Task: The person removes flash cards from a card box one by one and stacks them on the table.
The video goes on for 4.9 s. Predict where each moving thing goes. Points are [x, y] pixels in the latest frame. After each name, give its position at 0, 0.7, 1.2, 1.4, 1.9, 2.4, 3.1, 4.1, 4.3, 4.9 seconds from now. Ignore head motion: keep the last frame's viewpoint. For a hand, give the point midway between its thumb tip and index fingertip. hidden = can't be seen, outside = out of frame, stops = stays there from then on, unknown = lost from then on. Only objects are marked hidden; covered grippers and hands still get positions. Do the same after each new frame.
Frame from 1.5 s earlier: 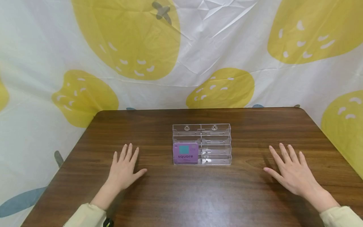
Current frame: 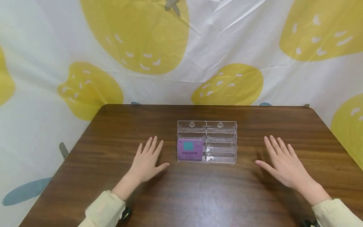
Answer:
left hand: [168, 149] [177, 146] [180, 145] [181, 144] [183, 144] [184, 145] [183, 142] stops
right hand: [259, 146] [248, 142] [243, 142] [240, 142] [235, 144] stops

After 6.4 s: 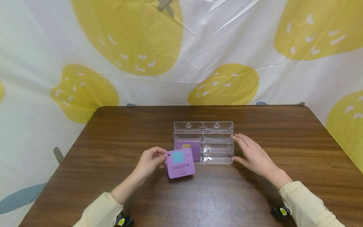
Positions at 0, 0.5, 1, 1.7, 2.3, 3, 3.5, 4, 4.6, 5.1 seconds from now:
purple "square" flash card: [180, 163] [179, 177] [177, 186] stops
left hand: [170, 152] [170, 162] [169, 169] [168, 171] [169, 164] [176, 147] [179, 142] stops

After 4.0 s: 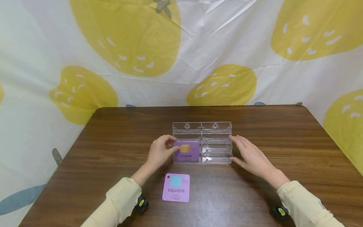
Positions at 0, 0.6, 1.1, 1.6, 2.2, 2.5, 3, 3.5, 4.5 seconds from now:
purple "cube" flash card: [187, 151] [187, 152] [187, 151] [186, 151] [185, 146] [181, 147] [179, 155] [175, 172] [175, 187]
left hand: [180, 142] [181, 143] [179, 143] [177, 141] [176, 136] [174, 135] [171, 142] [168, 156] [170, 170]

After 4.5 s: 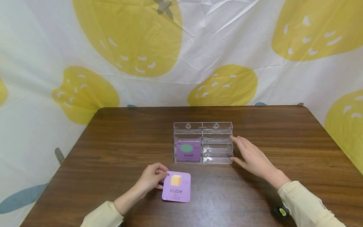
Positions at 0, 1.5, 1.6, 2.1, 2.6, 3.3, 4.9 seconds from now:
left hand: [171, 170] [171, 170] [171, 170] [171, 168] [172, 159] [178, 145] [182, 142]

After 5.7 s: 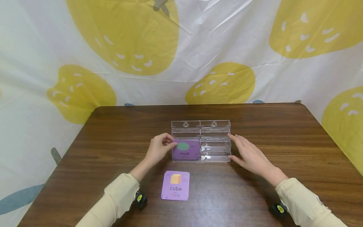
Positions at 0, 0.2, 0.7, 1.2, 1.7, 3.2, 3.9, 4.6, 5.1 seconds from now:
purple "oval" flash card: [185, 149] [184, 148] [184, 147] [184, 146] [187, 149] [178, 181] [175, 184] stops
left hand: [178, 141] [177, 139] [176, 138] [176, 137] [178, 140] [170, 166] [169, 168] [168, 168] [167, 165]

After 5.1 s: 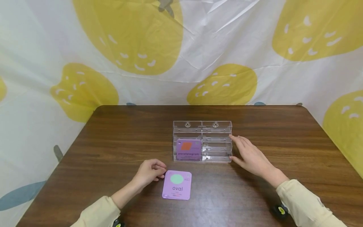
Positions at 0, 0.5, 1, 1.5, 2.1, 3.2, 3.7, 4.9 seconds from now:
left hand: [169, 165] [169, 153] [176, 143] [179, 140] stops

